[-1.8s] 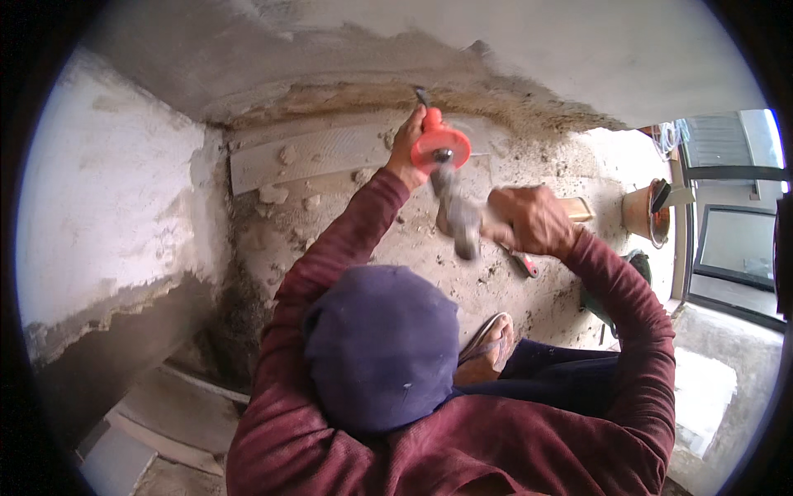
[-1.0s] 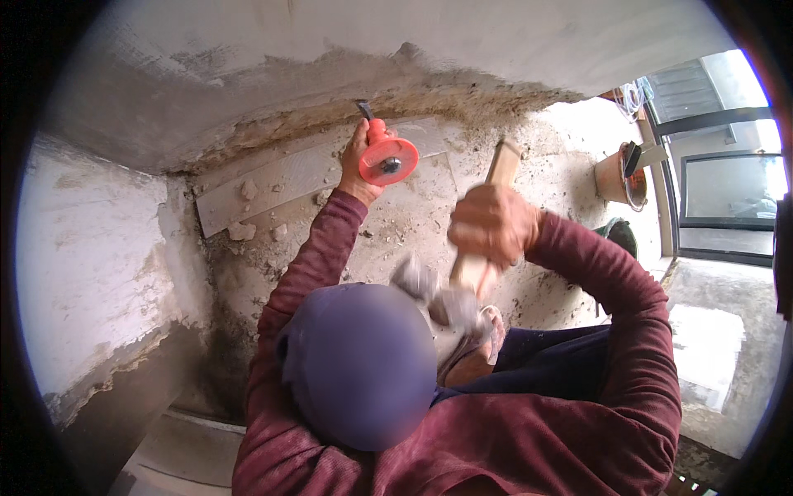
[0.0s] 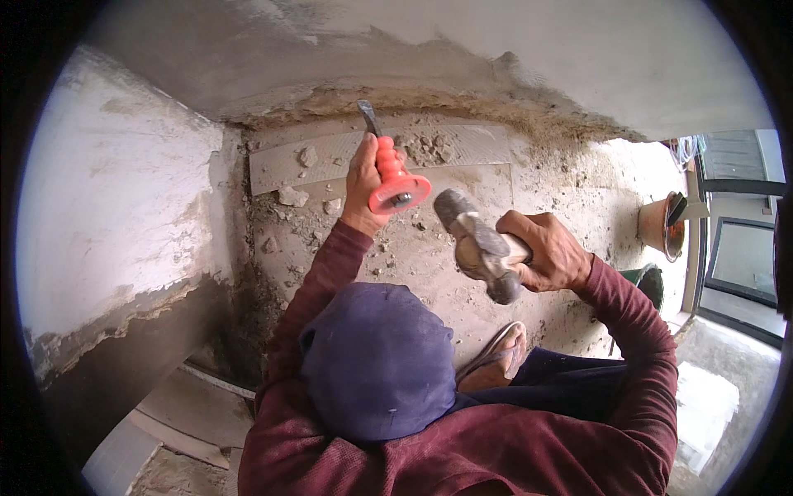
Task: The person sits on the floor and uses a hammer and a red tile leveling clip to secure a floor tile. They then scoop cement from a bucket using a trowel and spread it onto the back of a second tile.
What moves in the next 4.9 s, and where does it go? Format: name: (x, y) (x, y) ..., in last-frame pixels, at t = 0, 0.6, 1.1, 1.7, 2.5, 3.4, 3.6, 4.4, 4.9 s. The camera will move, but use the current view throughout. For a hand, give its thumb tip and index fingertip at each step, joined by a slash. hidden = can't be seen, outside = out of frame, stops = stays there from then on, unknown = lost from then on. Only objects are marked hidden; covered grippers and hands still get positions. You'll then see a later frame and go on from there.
chisel with orange-red hand guard: (388, 161) (374, 136) (376, 134) (362, 225) (339, 277) stops
wooden-handled hammer: (514, 250) (471, 224) (453, 232) (497, 230) (485, 276) stops
long ribbed tile strip: (359, 154) (359, 154) (359, 154) (359, 154) (359, 154) (397, 206) (408, 222) (384, 132) (387, 147)
left hand: (362, 139)/(382, 147) (351, 118)/(368, 123) (355, 113)/(375, 117) (368, 208)/(369, 208) (266, 188)/(240, 177) (270, 207)/(249, 215) (268, 212)/(257, 216) (251, 151)/(243, 155) (266, 158)/(267, 164)
right hand: (497, 279)/(502, 236) (461, 263)/(469, 211) (444, 267)/(454, 213) (480, 260)/(496, 228) (505, 177)/(514, 165) (527, 206)/(530, 216) (545, 221)/(554, 236) (506, 130)/(506, 139) (506, 154)/(510, 163)

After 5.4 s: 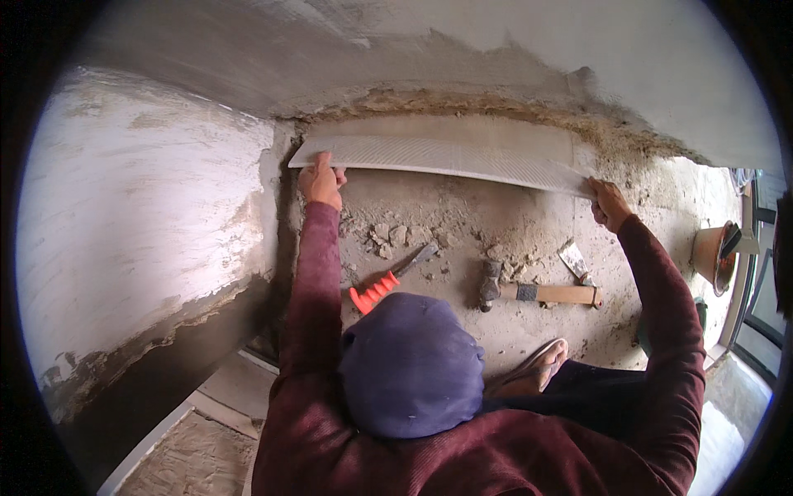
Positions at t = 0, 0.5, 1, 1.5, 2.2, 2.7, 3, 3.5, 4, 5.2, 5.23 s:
long ribbed tile strip: (446, 157) (438, 123) (463, 112) (442, 108) (441, 113) (434, 108) (434, 107) (453, 112) (453, 116) (443, 116) (451, 117)
left hand: (323, 152)/(324, 157) (317, 129)/(315, 120) (312, 110)/(307, 116) (316, 118)/(288, 130) (331, 117)/(291, 131) (304, 113)/(284, 130) (311, 109)/(279, 122) (307, 122)/(280, 140) (315, 122)/(291, 125) stops
right hand: (591, 178)/(592, 193) (575, 150)/(574, 148) (568, 135)/(572, 138) (571, 126)/(570, 133) (573, 140)/(571, 135) (567, 151)/(568, 144) (572, 156)/(570, 149) (575, 141)/(574, 139) (576, 134)/(571, 133) (585, 139)/(588, 135) (584, 138)/(584, 135)

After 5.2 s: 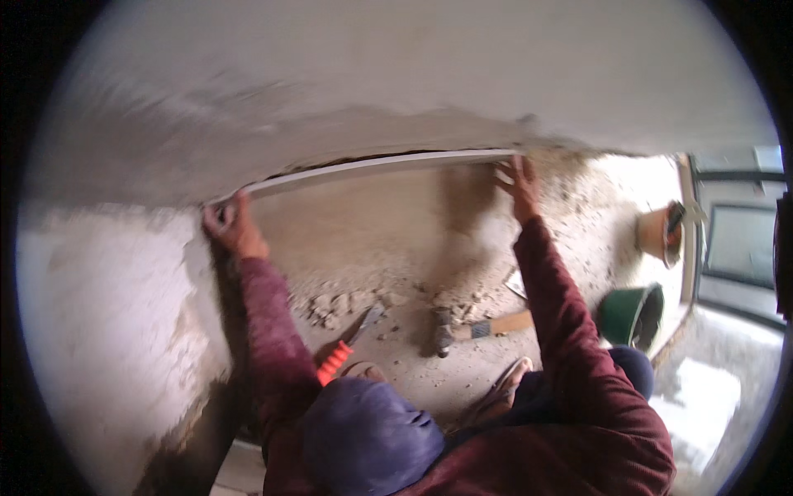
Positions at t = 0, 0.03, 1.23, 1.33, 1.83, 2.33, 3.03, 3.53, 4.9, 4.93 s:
wooden-handled hammer: (486, 327) (486, 327) (486, 327) (486, 327) (486, 327) (486, 327) (491, 324) (488, 298) (525, 296) (525, 296)
long ribbed tile strip: (365, 167) (373, 167) (410, 273) (428, 278) (481, 234) (462, 256) (497, 277) (484, 266) stops
wooden-handled trowel: (634, 346) (634, 346) (634, 346) (634, 346) (634, 346) (634, 346) (634, 346) (634, 346) (660, 308) (658, 308)
left hand: (240, 190)/(213, 199) (238, 191)/(213, 198) (325, 283)/(323, 275) (337, 292)/(337, 277) (413, 260)/(416, 223) (386, 270)/(394, 261) (420, 358)/(446, 327) (454, 341)/(477, 321) (613, 317)/(612, 301) (613, 317)/(612, 302)
right hand: (516, 162)/(517, 155) (515, 161)/(513, 155) (549, 278)/(551, 259) (573, 282)/(572, 268) (570, 267)/(572, 258) (573, 267)/(572, 265) (594, 286)/(586, 286) (579, 280)/(574, 274) (658, 319)/(655, 318) (654, 319)/(651, 320)

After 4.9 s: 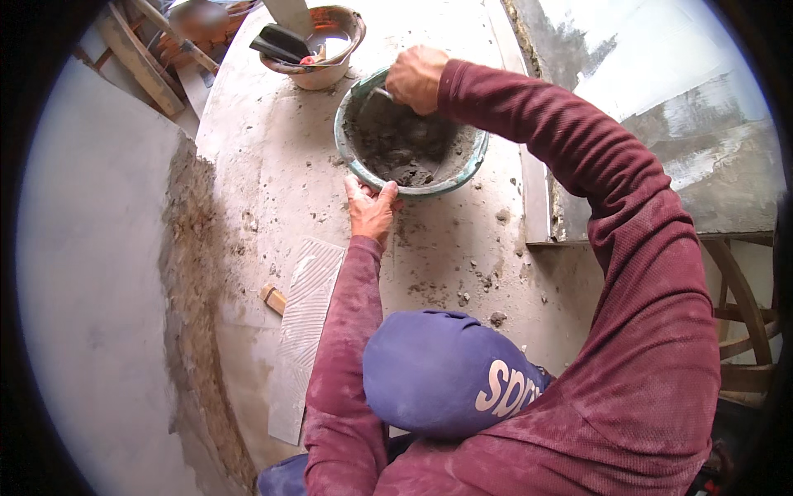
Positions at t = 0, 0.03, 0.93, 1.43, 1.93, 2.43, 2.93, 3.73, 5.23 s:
green mortar bucket: (411, 133) (411, 131) (426, 188) (429, 183) (431, 183) (415, 187) (416, 209) (423, 222) (416, 228)
wooden-handled trowel: (387, 97) (387, 100) (435, 192) (454, 152) (461, 196) (454, 184) (462, 231) (436, 245) (452, 278)
left hand: (390, 183)/(370, 178) (391, 184)/(371, 178) (404, 238)/(376, 210) (408, 236)/(390, 214) (404, 236)/(383, 216) (421, 252)/(394, 240) (408, 267)/(377, 256) (405, 272)/(365, 244) (393, 285)/(373, 273)
right hand: (414, 91)/(414, 94) (413, 99)/(416, 101) (467, 199)/(461, 188) (486, 168)/(476, 160) (503, 205)/(486, 200) (477, 211)/(470, 196) (487, 243)/(485, 239) (461, 261)/(459, 257) (470, 307)/(468, 274)

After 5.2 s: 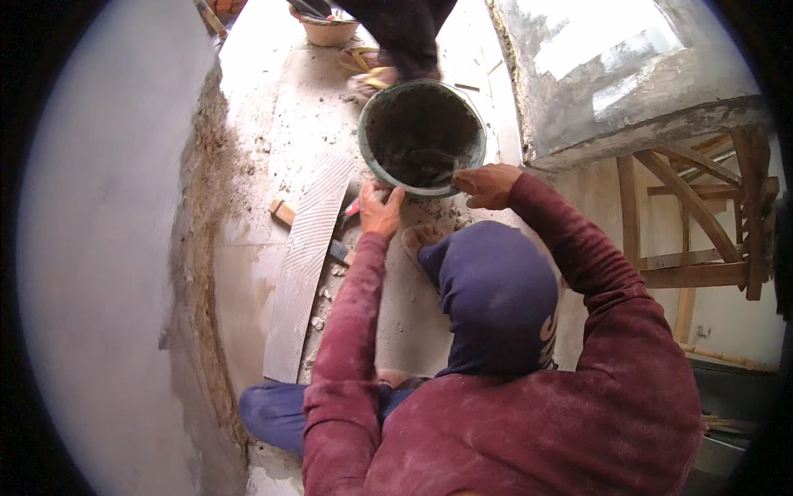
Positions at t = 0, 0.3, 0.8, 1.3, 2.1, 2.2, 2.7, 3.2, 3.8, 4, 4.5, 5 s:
orange water bucket: (327, 22) (327, 22) (327, 22) (333, 12) (404, 38) (413, 42) (423, 51) stops
paintbrush with red-tipped handle: (335, 16) (335, 16) (335, 16) (335, 16) (335, 16) (335, 16) (427, 69) (440, 59) (482, 46) (475, 81) (454, 129) (442, 83)
left hand: (399, 189)/(378, 185) (340, 256)/(337, 250) (271, 414)/(274, 407) (277, 424)/(296, 417) (258, 407)/(269, 397) (256, 405)/(265, 394) (259, 422)/(251, 408) (256, 426)/(246, 413) (248, 410)/(237, 396) (249, 404)/(237, 391) (264, 396)/(243, 377) (313, 237)/(317, 232)
right hand: (468, 200)/(463, 178) (484, 82)/(481, 82) (418, 32)/(413, 34) (382, 3)/(367, 12) (451, 29)/(436, 43) (457, 35)/(445, 49) (430, 62)/(437, 57) (445, 48)/(449, 48) (526, 55)/(514, 53) (515, 108)/(505, 95) (468, 126)/(462, 118) (481, 78)/(474, 77)

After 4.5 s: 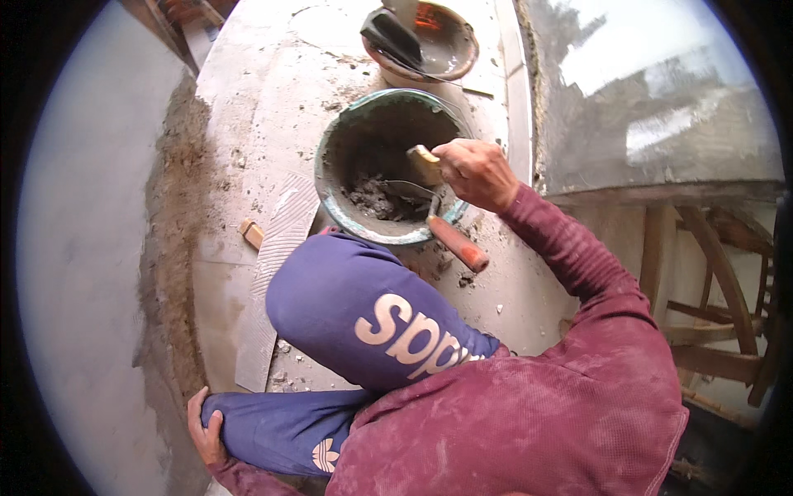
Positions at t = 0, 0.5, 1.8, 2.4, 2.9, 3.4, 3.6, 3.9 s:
green mortar bucket: (396, 166) (396, 166) (409, 182) (415, 194) (419, 197) (412, 189) (405, 183) (394, 173)
wooden-handled trowel: (431, 216) (431, 216) (428, 135) (454, 184) (463, 221) (428, 244) (432, 248) (435, 236)
paintbrush with red-tipped handle: (429, 161) (418, 101) (439, 76) stops
left hand: (218, 416)/(205, 394) (257, 286)/(266, 275) (361, 229)/(351, 176) (362, 238)/(355, 183) (370, 244)/(358, 187) (366, 245)/(355, 202) (359, 240)/(349, 200) (347, 224)/(341, 199)
right hand: (449, 158)/(439, 148) (469, 94)/(461, 91) (459, 170)/(453, 159) (488, 221)/(465, 198) (492, 252)/(483, 237) (463, 281)/(457, 263) (464, 290)/(447, 259) (472, 276)/(459, 241)

